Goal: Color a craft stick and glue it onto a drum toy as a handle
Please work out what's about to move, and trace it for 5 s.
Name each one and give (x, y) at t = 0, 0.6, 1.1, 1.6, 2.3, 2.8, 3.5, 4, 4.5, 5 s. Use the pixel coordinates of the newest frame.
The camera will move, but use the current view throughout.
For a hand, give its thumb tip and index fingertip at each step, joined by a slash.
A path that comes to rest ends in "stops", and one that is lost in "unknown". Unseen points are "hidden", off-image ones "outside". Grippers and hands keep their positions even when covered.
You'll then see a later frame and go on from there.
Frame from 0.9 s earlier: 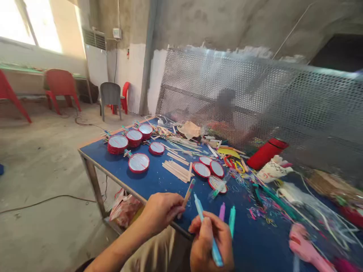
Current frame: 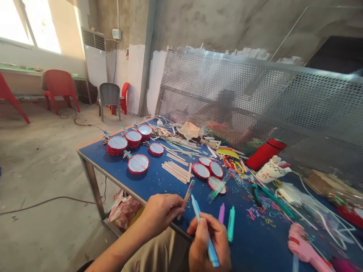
partly colored wooden craft stick: (186, 199) (186, 199) (186, 199) (185, 191) (185, 193) stops
light blue marker: (204, 230) (202, 232) (206, 230) (247, 225) (248, 225) (248, 225) (249, 231) (251, 236) (236, 232) (221, 227)
left hand: (180, 208)/(181, 214) (180, 208)/(181, 213) (180, 206)/(181, 214) (181, 200)/(179, 209) (181, 198)/(180, 208) (180, 203)/(179, 213) stops
right hand: (202, 222)/(201, 217) (200, 223)/(199, 217) (200, 222)/(203, 217) (258, 230)/(247, 213) (232, 261)/(233, 254) outside/(262, 258) (255, 237)/(254, 236) (255, 243)/(253, 243) (233, 238)/(231, 226) (223, 234)/(222, 223)

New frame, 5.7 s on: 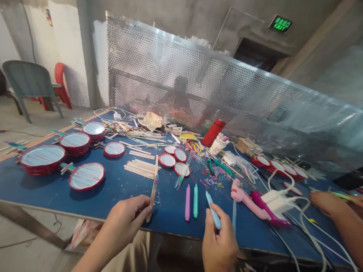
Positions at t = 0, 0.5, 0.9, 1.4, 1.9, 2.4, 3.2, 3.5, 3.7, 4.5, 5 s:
light blue marker: (213, 210) (202, 205) (202, 195) (201, 193) (202, 198) (203, 204) stops
purple marker: (188, 202) (188, 202) (186, 197) (188, 199) (191, 203) (188, 219) (182, 218) (184, 220) (185, 220) (178, 223) (177, 223)
teal green marker: (196, 201) (196, 201) (196, 191) (197, 191) (198, 196) (200, 202) stops
right hand: (209, 212)/(210, 205) (209, 208)/(204, 196) (186, 200)/(186, 191) (191, 201)/(189, 184) (192, 207)/(192, 194) (176, 214)/(177, 202) (177, 203)/(175, 201) (183, 205)/(176, 205) (181, 205)/(175, 206) (170, 210)/(167, 207) (169, 211)/(166, 209)

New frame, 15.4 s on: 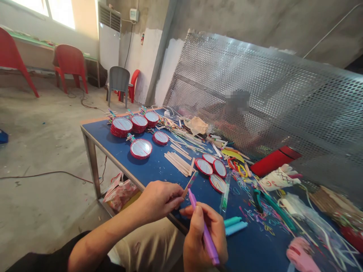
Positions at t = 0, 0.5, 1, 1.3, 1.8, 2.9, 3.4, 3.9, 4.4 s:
partly colored wooden craft stick: (188, 189) (187, 188) (188, 188) (187, 188) (187, 188) (187, 188) (187, 188) (180, 180) (183, 180)
purple marker: (204, 227) (205, 226) (205, 228) (207, 229) (205, 228) (204, 227) (208, 230) (201, 229) (192, 219)
left hand: (180, 198)/(182, 201) (180, 197)/(182, 202) (180, 198)/(181, 201) (180, 198)/(182, 201) (179, 197)/(181, 201) (179, 197)/(181, 201) (179, 198)/(181, 202) (179, 185)/(176, 191) (179, 187)/(176, 192)
right hand: (196, 209)/(196, 207) (199, 209)/(198, 206) (197, 210)/(196, 207) (200, 210)/(198, 207) (198, 211)/(197, 208) (197, 210)/(197, 206) (203, 213)/(202, 209) (194, 218)/(193, 205) (185, 210)/(187, 201)

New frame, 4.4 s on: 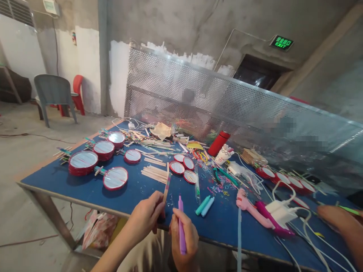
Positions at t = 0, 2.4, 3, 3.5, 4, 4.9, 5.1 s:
purple marker: (181, 225) hidden hidden (190, 207) (188, 210) (185, 214) (186, 216)

